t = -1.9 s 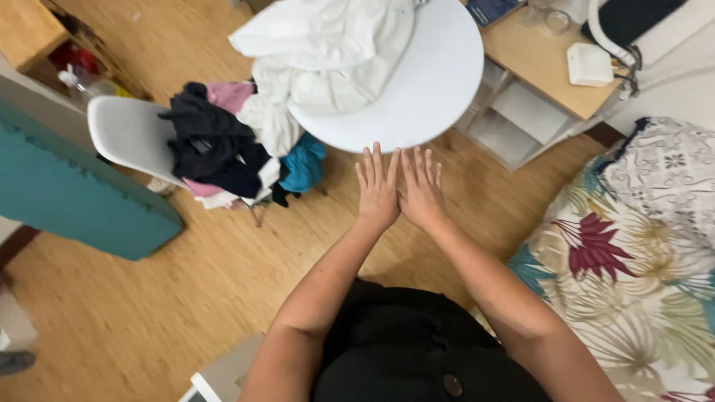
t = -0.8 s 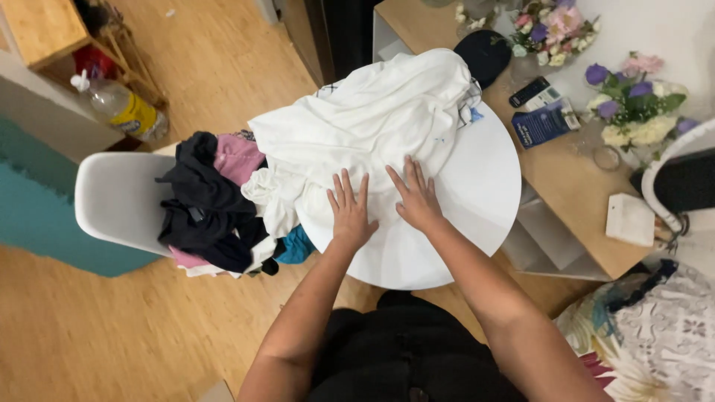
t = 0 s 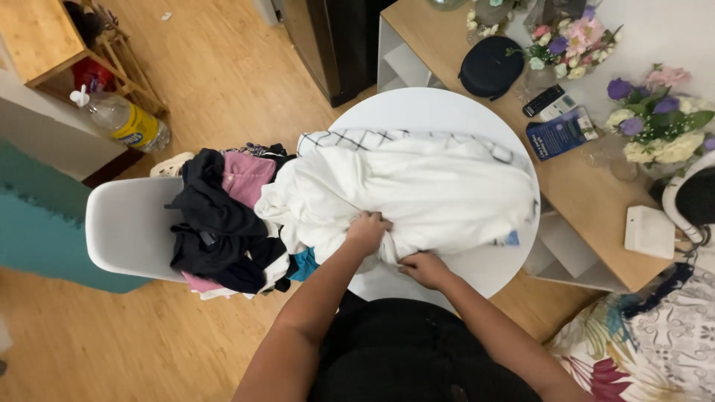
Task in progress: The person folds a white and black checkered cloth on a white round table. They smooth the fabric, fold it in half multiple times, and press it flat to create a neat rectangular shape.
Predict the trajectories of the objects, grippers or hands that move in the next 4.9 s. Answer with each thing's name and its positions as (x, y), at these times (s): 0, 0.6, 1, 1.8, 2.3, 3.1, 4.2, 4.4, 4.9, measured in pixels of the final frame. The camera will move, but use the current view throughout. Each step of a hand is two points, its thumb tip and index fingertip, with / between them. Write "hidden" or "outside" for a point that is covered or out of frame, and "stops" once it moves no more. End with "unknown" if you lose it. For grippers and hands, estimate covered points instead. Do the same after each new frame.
plain white sheet: (397, 199) (399, 208) (383, 209) (410, 189) (406, 201) (395, 209) (423, 216) (419, 216) (402, 228)
white and black checkered cloth: (385, 140) (418, 143) (404, 162) (401, 92) (404, 123) (404, 123) (404, 123) (404, 123) (422, 134)
left hand: (379, 234)/(390, 229) (379, 245)/(393, 219) (356, 219)/(353, 189) (380, 226)/(381, 198) (377, 230)/(379, 229) (371, 241)/(372, 241) (432, 246)/(423, 199) (420, 252)/(417, 216) (415, 256)/(413, 221)
right hand: (401, 271)/(399, 266) (421, 231)/(422, 177) (399, 232)/(406, 215) (441, 240)/(430, 196) (437, 240)/(427, 213) (434, 255)/(424, 231) (463, 247)/(477, 221) (466, 260)/(473, 243) (438, 223)/(449, 196)

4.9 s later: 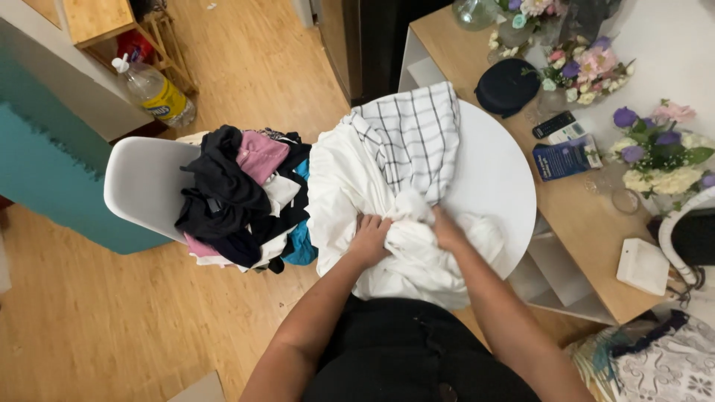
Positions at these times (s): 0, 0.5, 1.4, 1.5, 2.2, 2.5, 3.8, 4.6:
plain white sheet: (385, 229) (380, 187) (394, 174) (384, 167) (366, 180) (367, 181) (387, 188) (327, 182)
white and black checkered cloth: (411, 140) (430, 138) (487, 138) (511, 159) (487, 194) (481, 211) (471, 213) (471, 213)
left hand: (389, 254)/(391, 220) (360, 203)/(374, 171) (326, 149)/(318, 142) (305, 149)/(296, 141) (398, 238)/(382, 192) (397, 179)/(382, 154) (409, 238)/(391, 197) (323, 211)/(313, 213)
right hand: (418, 226)/(431, 202) (466, 181)/(468, 163) (535, 172)/(531, 173) (566, 170)/(551, 173) (438, 234)/(442, 213) (434, 242)/(436, 228) (435, 214)/(431, 188) (394, 175)/(394, 153)

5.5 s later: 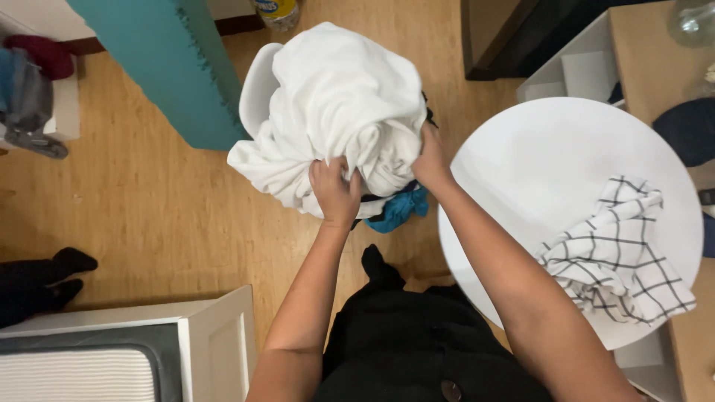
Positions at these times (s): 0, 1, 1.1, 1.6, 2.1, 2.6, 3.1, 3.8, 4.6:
plain white sheet: (335, 117) (348, 128) stops
white and black checkered cloth: (614, 259) (614, 259) (614, 259) (606, 243) (605, 196) (593, 236) (604, 222) (540, 243) (529, 166)
left hand: (355, 172)/(347, 166) (480, 197)/(481, 156) (503, 219)/(503, 186) (548, 247)/(562, 234) (584, 199)/(589, 154) (569, 217)/(591, 197) (465, 183)/(490, 151) (504, 213)/(522, 186) (532, 256)/(547, 235)
right hand: (413, 150)/(419, 115) (496, 197)/(500, 169) (533, 215)/(537, 190) (549, 277)/(575, 250) (614, 235)/(611, 218) (632, 236)/(636, 219) outside (566, 210)/(548, 205) (555, 224)/(521, 223)

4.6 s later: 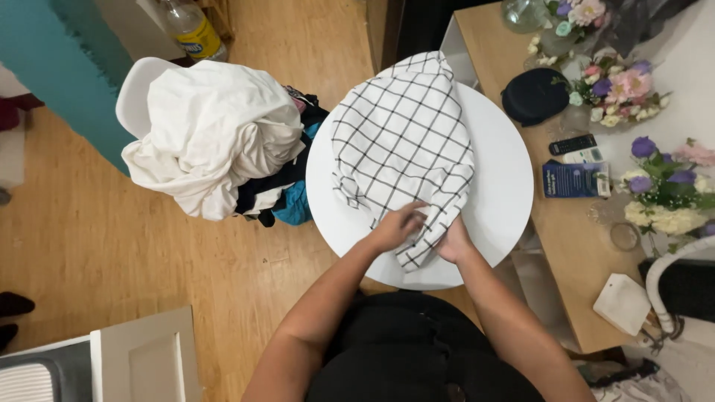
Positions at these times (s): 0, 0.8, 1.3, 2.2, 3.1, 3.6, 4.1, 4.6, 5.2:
white and black checkered cloth: (404, 151) (423, 162) (397, 141) (441, 164) (428, 152) (424, 128) (429, 112) (412, 127) (427, 143)
left hand: (419, 224)/(428, 204) (361, 194)/(370, 188) (338, 155)/(328, 133) (391, 206)/(401, 216) (370, 157)/(373, 166) (312, 151)/(323, 140) (331, 85)/(344, 82) (323, 181)/(308, 182) (376, 192)/(348, 160)
right hand: (448, 199)/(423, 204) (488, 222)/(482, 213) (456, 158)/(451, 150) (406, 236)/(399, 216) (474, 209)/(482, 200) (514, 200)/(522, 178) (532, 113)/(516, 109) (517, 210)/(524, 189) (507, 206)/(534, 201)

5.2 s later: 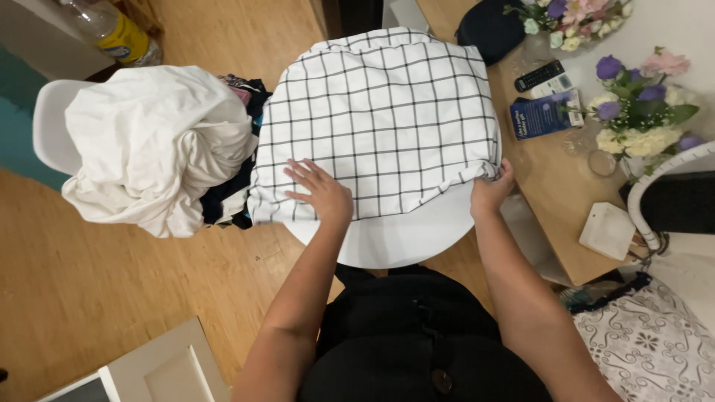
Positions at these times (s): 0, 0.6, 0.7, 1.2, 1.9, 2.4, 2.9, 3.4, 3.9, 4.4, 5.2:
white and black checkered cloth: (378, 125) (372, 135) (374, 135) (384, 133) (382, 137) (383, 138) (380, 138) (368, 153) (370, 176) (381, 191) (365, 196)
left hand: (339, 186)/(301, 161) (428, 236)/(431, 193) (431, 237)/(434, 193) (438, 231)/(436, 191) (423, 194)/(420, 169) (458, 223)/(454, 184) (400, 201)/(392, 173) (412, 249)/(388, 204) (339, 213)/(319, 181) (271, 184)/(246, 172) (236, 177)/(243, 173)
right hand: (478, 168)/(504, 157) (498, 182)/(505, 171) (499, 184)/(502, 178) (491, 157)/(495, 159) (479, 189)/(487, 162) (516, 178)/(522, 165) (475, 194)/(464, 168) (407, 210)/(398, 189) (397, 187)/(389, 173) (381, 149)/(378, 143) (386, 126)/(390, 128)

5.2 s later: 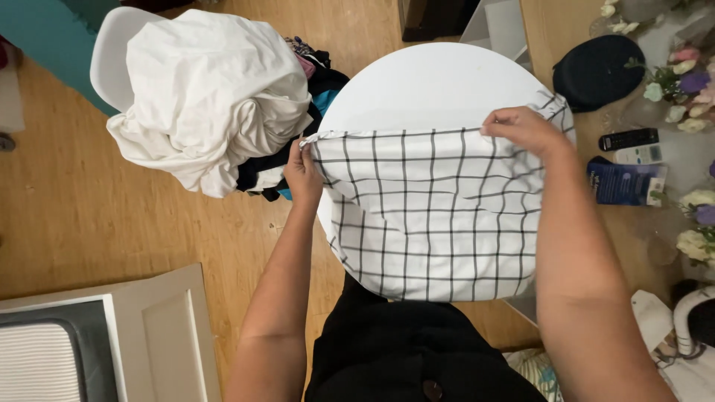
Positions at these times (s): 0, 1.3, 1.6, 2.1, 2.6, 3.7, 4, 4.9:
white and black checkered cloth: (436, 201) (460, 162) (451, 165) (452, 173) (439, 172) (430, 176) (431, 176) (431, 187)
left hand: (306, 143)/(312, 140) (394, 215)/(375, 214) (327, 219)/(340, 232) (372, 236)/(366, 236) (333, 232)/(329, 237) (325, 174)/(280, 168) (399, 218)/(388, 184) (412, 135)/(417, 116)
right hand: (482, 132)/(483, 135) (418, 178)/(423, 151) (414, 201)/(418, 175) (375, 204)/(377, 188) (358, 178)/(352, 164) (405, 222)/(416, 196) (439, 218)/(449, 192) (508, 143)/(507, 129)

